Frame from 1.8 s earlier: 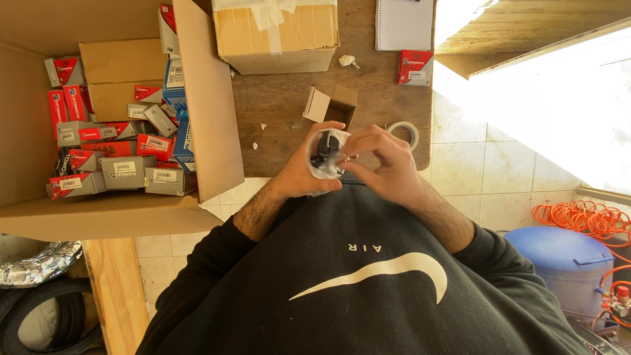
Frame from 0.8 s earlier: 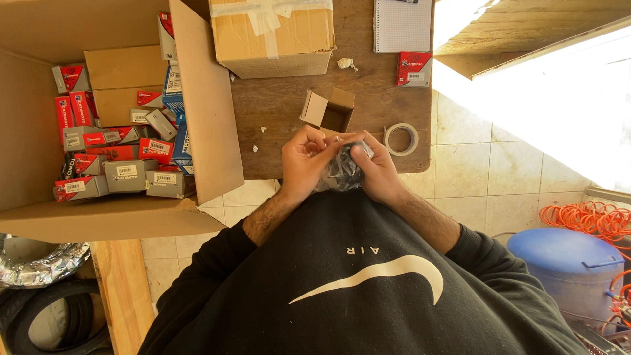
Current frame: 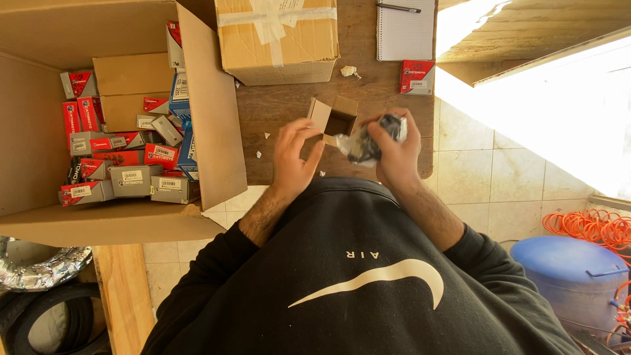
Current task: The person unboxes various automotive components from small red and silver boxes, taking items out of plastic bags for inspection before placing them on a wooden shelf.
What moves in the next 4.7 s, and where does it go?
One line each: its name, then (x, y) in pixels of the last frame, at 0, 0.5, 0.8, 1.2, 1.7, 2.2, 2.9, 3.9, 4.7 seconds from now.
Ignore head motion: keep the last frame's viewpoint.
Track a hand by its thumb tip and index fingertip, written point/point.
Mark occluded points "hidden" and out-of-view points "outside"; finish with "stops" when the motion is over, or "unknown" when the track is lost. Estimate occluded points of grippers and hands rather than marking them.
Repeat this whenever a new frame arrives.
black part in clear plastic bag: (373, 139) (347, 119) (341, 128) (331, 138) (327, 141) (331, 138) (328, 141) (328, 142) hidden
red and silver Catimoto box: (335, 120) (326, 123) (324, 124) (323, 130) (324, 129) (325, 128) (325, 129) (328, 135) (327, 145)
left hand: (322, 141)/(321, 131) (341, 144)/(330, 126) (332, 147)/(327, 127) (326, 158)/(330, 127) (318, 149)/(323, 130) (330, 147)/(323, 130) (329, 136)/(322, 129) (329, 138)/(311, 130) (316, 145)/(318, 133)
right hand: (365, 126)/(382, 120) (343, 105)/(350, 103) (336, 134)/(348, 112) (326, 151)/(336, 130) (321, 155)/(327, 131) (323, 152)/(328, 128) (340, 145)/(339, 135) (333, 142)/(339, 126) (335, 172)/(329, 128)

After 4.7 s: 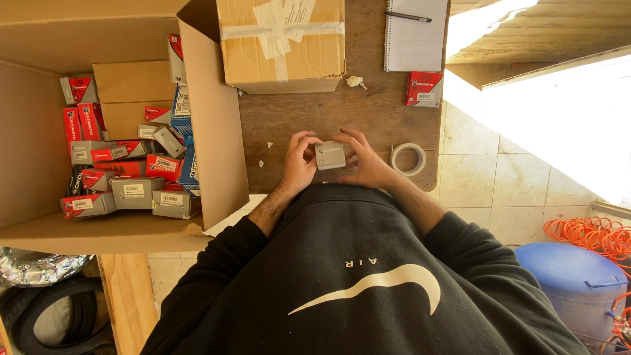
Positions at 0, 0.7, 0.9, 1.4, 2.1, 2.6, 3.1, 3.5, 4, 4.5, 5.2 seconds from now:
red and silver Catimoto box: (330, 156) (318, 200) (305, 226) (291, 272) outside outside outside outside outside outside outside
left hand: (319, 153)/(321, 142) (303, 183)/(304, 176) (286, 209)/(294, 201) (261, 250)/(264, 231) outside outside outside outside outside outside outside
right hand: (338, 183)/(333, 137) (322, 189)/(324, 145) (316, 198)/(312, 163) (318, 260)/(299, 199) outside/(186, 326) outside outside outside outside outside outside

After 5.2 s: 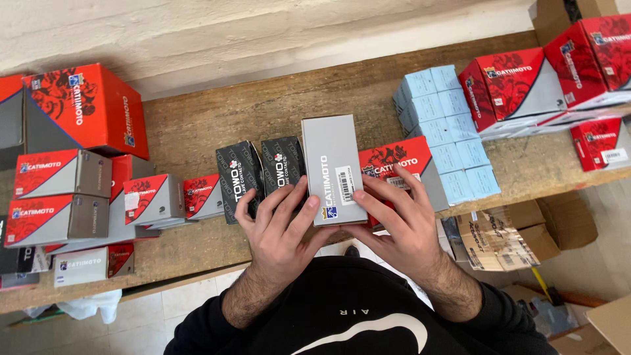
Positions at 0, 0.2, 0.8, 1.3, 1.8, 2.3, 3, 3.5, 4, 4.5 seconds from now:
left hand: (340, 223)/(315, 198) (335, 262)/(301, 238) (391, 340)/(392, 334) outside outside outside outside outside outside outside
right hand: (341, 221)/(359, 195) (341, 232)/(363, 210) outside outside outside outside outside outside outside outside

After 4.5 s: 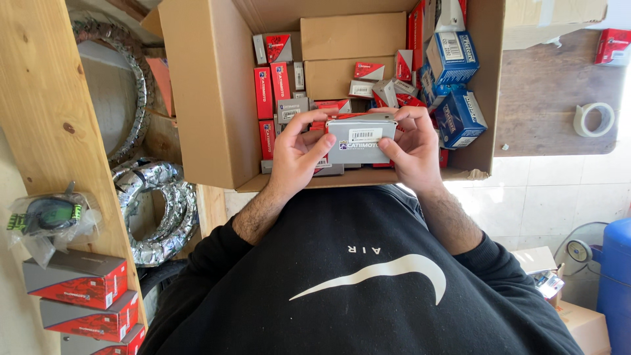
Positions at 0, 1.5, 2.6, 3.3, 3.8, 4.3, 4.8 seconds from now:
silver and red Catimoto box with barcode label: (360, 139) (478, 227) (580, 224) (570, 161) (623, 147) outside (575, 126)
coiled black cable part: hidden (477, 228) (578, 213) (556, 146) (591, 138) (593, 126) (629, 126)
left hand: (335, 136)/(329, 117) (446, 204)/(453, 215) (564, 213)/(565, 205) (535, 157)/(529, 151) (601, 150)/(577, 147) (586, 126)/(584, 125) outside/(617, 109)
right hand: (379, 139)/(398, 120) (477, 249)/(512, 241) (572, 233)/(603, 204) (577, 164)/(586, 128) outside/(628, 112) outside (574, 140)/(580, 114)

